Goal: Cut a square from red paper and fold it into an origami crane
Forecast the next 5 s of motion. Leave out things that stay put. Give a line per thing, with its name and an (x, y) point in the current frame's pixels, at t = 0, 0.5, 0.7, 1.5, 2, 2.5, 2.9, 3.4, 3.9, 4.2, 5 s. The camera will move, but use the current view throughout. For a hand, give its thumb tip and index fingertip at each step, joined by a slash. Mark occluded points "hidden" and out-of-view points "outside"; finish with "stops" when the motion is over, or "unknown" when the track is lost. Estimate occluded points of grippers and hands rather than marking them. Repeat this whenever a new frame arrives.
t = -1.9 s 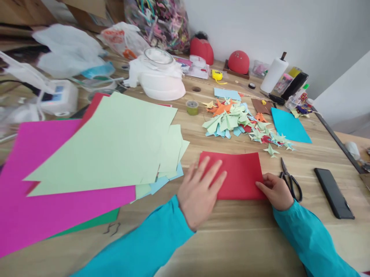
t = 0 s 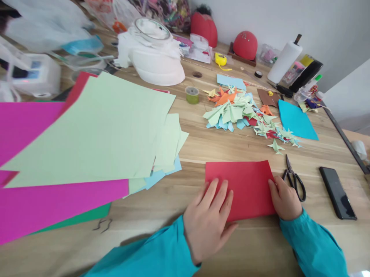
red paper sheet: (240, 189) (234, 198) (235, 198) (237, 197) (237, 197) (238, 197) (238, 197) (240, 197) (239, 196) (238, 197) (235, 196)
left hand: (238, 223)/(234, 193) (236, 234)/(237, 197) (240, 233)/(237, 196) (234, 228)/(233, 193) (229, 209)/(222, 181) (231, 212)/(220, 183) (241, 234)/(224, 184) (235, 232)/(225, 183) (235, 230)/(225, 182) (232, 229)/(225, 183) (235, 224)/(223, 184)
right hand: (269, 181)/(270, 187) (266, 187)/(265, 194) (266, 187)/(268, 197) (265, 188)/(267, 198) (264, 187)/(268, 199) (264, 188)/(268, 200) (264, 188)/(269, 201) (265, 192)/(267, 202) (264, 191)/(268, 202) (269, 187)/(267, 189) (269, 189)/(263, 179)

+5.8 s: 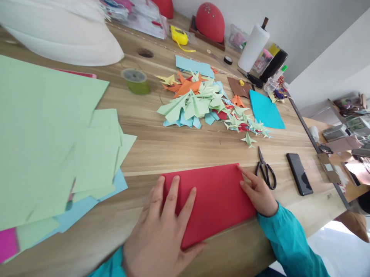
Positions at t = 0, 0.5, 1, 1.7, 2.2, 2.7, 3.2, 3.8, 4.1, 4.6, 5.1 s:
left hand: (211, 237)/(194, 191) (210, 233)/(193, 190) (209, 233)/(194, 190) (207, 233)/(200, 190) (207, 233)/(201, 190) (214, 237)/(201, 189) (214, 238)/(201, 189) (193, 212)/(199, 189) (193, 215)/(200, 191) stops
right hand: (240, 180)/(237, 167) (239, 180)/(237, 167) (238, 180)/(236, 168) (238, 180)/(238, 166) (239, 179)/(238, 166) (239, 176)/(238, 166) (237, 176)/(237, 166) (236, 177)/(237, 165) (234, 180)/(236, 166) (233, 185)/(236, 167) (238, 185)/(236, 177)

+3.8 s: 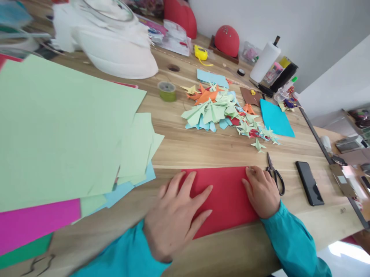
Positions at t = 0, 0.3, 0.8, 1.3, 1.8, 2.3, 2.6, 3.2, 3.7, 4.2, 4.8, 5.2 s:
left hand: (206, 206)/(212, 186) (206, 209)/(212, 188) (205, 210)/(212, 188) (205, 209)/(212, 187) (205, 210)/(213, 188) (209, 220)/(212, 187) (205, 234)/(212, 186) (219, 215)/(212, 186) (222, 221)/(215, 182) (221, 222)/(214, 182) (226, 229)/(226, 187) (226, 226)/(219, 182)
right hand: (245, 179)/(246, 168) (243, 181)/(245, 168) (243, 186)/(245, 169) (247, 186)/(245, 179) (239, 191)/(241, 173) (228, 222)/(233, 177) (230, 222)/(234, 176) (226, 215)/(234, 175) (222, 222)/(235, 174) (222, 223)/(235, 174) (223, 220)/(235, 175) (225, 216)/(235, 176)

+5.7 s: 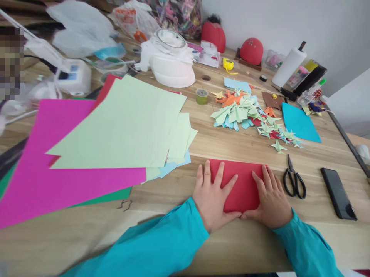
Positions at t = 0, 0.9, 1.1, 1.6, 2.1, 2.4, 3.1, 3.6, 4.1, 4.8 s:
red paper sheet: (238, 186) (238, 187) (237, 187) (238, 164) (235, 163) (236, 165) (236, 166) (235, 161) (240, 161) (241, 162)
left hand: (242, 214)/(236, 175) (242, 216)/(239, 177) (242, 216)/(239, 177) (237, 185)/(238, 157) (239, 209)/(248, 186) (226, 202)/(233, 186) (225, 188)/(221, 181) (237, 178)/(233, 179) (238, 179)/(232, 177) (243, 182)/(243, 179)
right hand: (241, 210)/(253, 173) (262, 210)/(273, 174) (266, 211)/(277, 173) (250, 174)/(248, 158) (247, 174)/(248, 157) (246, 174)/(248, 157) (247, 173)/(247, 157) (243, 178)/(237, 176) (250, 178)/(243, 175) (249, 181)/(241, 177)

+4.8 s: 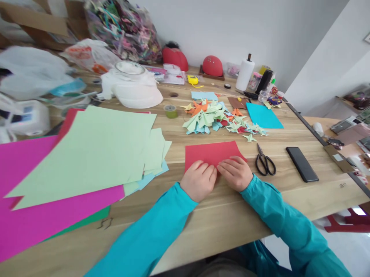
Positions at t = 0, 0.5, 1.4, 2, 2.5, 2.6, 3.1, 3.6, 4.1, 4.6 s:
red paper sheet: (213, 157) (198, 154) (203, 162) (221, 147) (208, 156) (209, 156) (197, 154) (208, 157) (224, 145) (216, 159)
left hand: (216, 172)/(217, 170) (202, 168)/(208, 167) (219, 173)/(216, 172) (179, 154)/(182, 154) (216, 170)/(219, 168) (217, 170)/(219, 168) (206, 165)/(211, 165) (212, 171)/(217, 170) (183, 153)/(185, 147) (207, 159)/(211, 156)
right hand: (223, 171)/(216, 170) (234, 162)/(229, 161) (225, 170)/(219, 171) (239, 157)/(235, 156) (227, 166)/(221, 166) (224, 168)/(218, 168) (236, 159)/(232, 159) (228, 166)/(221, 165) (246, 151)/(242, 149) (240, 152)/(237, 151)

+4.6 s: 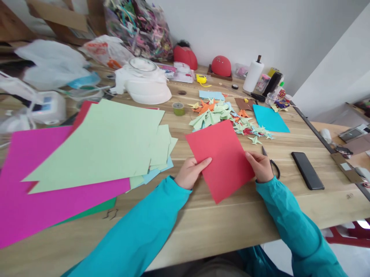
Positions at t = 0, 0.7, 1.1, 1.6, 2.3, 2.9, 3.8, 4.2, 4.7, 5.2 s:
red paper sheet: (220, 159) (222, 167) (222, 169) (221, 177) (221, 158) (222, 161) (194, 141) (193, 141) stops
black scissors: (270, 163) (270, 163) (270, 163) (270, 163) (270, 163) (270, 163) (256, 155) (244, 154) (245, 162) (239, 171)
left hand: (212, 159)/(215, 156) (214, 157)/(218, 152) (216, 164)/(217, 155) (200, 148)/(215, 158) (213, 160)/(216, 150) (219, 162)/(217, 151) (195, 144)/(192, 135) (193, 144)/(192, 137) (190, 144)/(191, 138) (188, 144)/(191, 138)
right hand: (245, 154)/(242, 153) (239, 159)/(239, 160) (240, 161)/(241, 158) (249, 163)/(248, 164) (235, 163)/(234, 156) (237, 162)/(236, 158) (261, 163)/(256, 154) (250, 152)/(239, 149) (261, 156)/(232, 161) (253, 158)/(223, 174)

